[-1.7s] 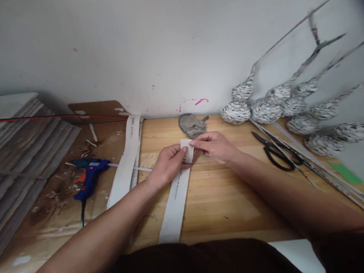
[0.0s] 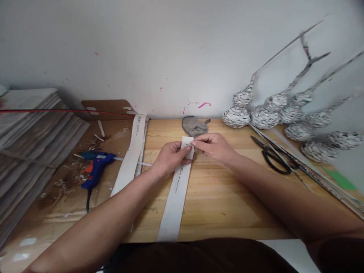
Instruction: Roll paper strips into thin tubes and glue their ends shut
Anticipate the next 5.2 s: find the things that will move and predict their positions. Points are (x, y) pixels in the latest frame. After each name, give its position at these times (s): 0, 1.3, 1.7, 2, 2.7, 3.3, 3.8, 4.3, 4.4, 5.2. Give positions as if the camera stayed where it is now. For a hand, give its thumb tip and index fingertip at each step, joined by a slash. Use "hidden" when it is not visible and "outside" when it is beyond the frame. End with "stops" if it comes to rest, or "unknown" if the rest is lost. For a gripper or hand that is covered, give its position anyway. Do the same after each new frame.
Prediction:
left hand: (196, 146)/(195, 149) (195, 153)/(196, 151) (195, 156)/(195, 154) (198, 156)/(195, 152) (196, 149)/(194, 148) (193, 145)/(194, 150) (194, 148)/(195, 153) (195, 150)/(195, 153) (195, 150)/(195, 153) (193, 146)/(194, 150)

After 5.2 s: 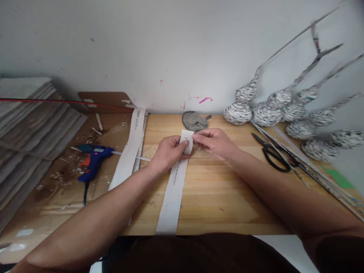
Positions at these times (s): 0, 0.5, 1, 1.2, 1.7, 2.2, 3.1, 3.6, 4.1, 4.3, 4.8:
long white newspaper strip: (175, 184) (175, 185) (176, 185) (176, 185) (176, 185) (175, 184) (181, 186) (181, 193) (178, 194) stops
left hand: (193, 141)/(194, 145) (193, 140)/(193, 147) (194, 141)/(194, 148) (195, 144)/(195, 148) (195, 151)/(194, 148) (196, 144)/(193, 144) (194, 139)/(198, 142) (196, 143)/(200, 147) (200, 150)/(202, 155) (200, 152)/(203, 157) (202, 156)/(202, 163)
right hand: (192, 136)/(192, 140) (193, 137)/(192, 141) (191, 138)/(193, 140) (191, 139)/(194, 140) (189, 138)/(195, 142) (192, 136)/(194, 132) (205, 128)/(207, 129) (204, 129)/(205, 126) (199, 144)/(199, 151) (200, 146)/(204, 156) (201, 149)/(198, 152)

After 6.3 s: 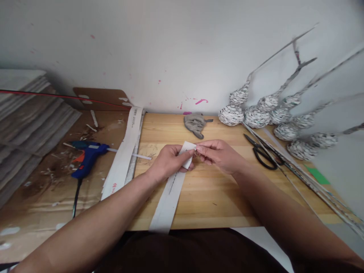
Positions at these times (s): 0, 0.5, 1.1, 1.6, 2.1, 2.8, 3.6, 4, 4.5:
long white newspaper strip: (172, 187) (172, 188) (174, 189) (175, 189) (176, 189) (173, 189) (179, 198) (182, 193) (187, 188)
left hand: (196, 151)/(195, 156) (197, 152)/(196, 157) (197, 154)/(199, 161) (197, 153)/(199, 159) (199, 157)/(200, 159) (197, 154)/(196, 159) (202, 129)/(199, 120) (200, 122)/(195, 116) (200, 150)/(204, 144)
right hand: (197, 148)/(193, 154) (195, 148)/(193, 155) (196, 146)/(194, 150) (194, 147)/(196, 152) (193, 146)/(197, 152) (192, 149)/(190, 152) (195, 172)/(195, 175) (194, 156)/(194, 159) (202, 138)/(198, 141)

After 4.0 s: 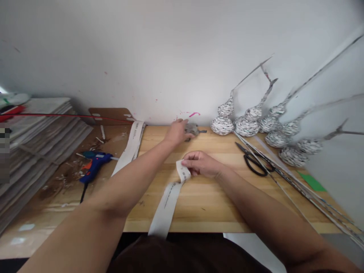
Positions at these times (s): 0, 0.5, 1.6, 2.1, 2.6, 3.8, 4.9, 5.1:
long white newspaper strip: (171, 196) (176, 192) (165, 187) stops
left hand: (192, 132)/(188, 127) (188, 157)/(191, 152) (182, 153)/(185, 160) (182, 154)/(184, 162) unknown
right hand: (182, 162)/(183, 166) (189, 146)/(187, 149) (185, 150)/(185, 156) (185, 151)/(184, 156) (184, 151)/(184, 154) (185, 150)/(184, 153) (184, 151)/(187, 154) (184, 151)/(187, 155)

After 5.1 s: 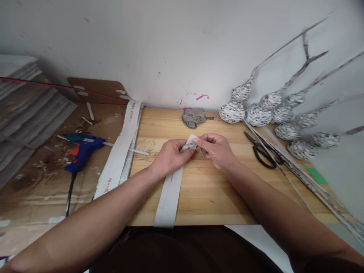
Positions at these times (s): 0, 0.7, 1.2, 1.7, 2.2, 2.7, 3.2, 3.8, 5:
long white newspaper strip: (173, 180) (173, 182) (175, 183) (177, 184) (179, 185) (180, 186) (180, 185) (182, 185) (183, 182)
left hand: (195, 151)/(195, 153) (198, 147)/(197, 149) (202, 155)/(200, 155) (204, 154)/(206, 155) (206, 158)/(209, 158) (207, 160)/(210, 160) (208, 162)/(209, 162) (210, 163)/(211, 165) (208, 158)/(210, 163)
right hand: (195, 139)/(196, 144) (191, 144)/(192, 144) (192, 143)/(200, 148) (193, 145)/(198, 149) (194, 144)/(201, 149) (195, 143)/(199, 150) (196, 142)/(203, 148) (197, 140)/(205, 147) (198, 139)/(199, 144)

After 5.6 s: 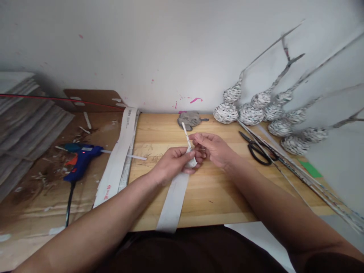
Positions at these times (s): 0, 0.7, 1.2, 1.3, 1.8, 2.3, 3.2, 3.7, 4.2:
long white newspaper strip: (180, 181) (180, 174) (180, 176) (181, 175) (182, 176) (181, 175) (186, 186) stops
left hand: (198, 152)/(202, 155) (183, 139)/(189, 139) (184, 141)/(190, 140) (186, 142)/(191, 140) (186, 140)/(183, 145) (187, 141)/(185, 145) (203, 163)/(204, 165) (203, 166)/(206, 168) (205, 168)/(207, 171)
right hand: (196, 135)/(190, 139) (187, 144)/(183, 147) (187, 144)/(186, 148) (187, 144)/(186, 149) (185, 145)/(187, 149) (188, 143)/(191, 146) (190, 148)/(186, 152) (190, 149)/(196, 153) (191, 149)/(190, 154)

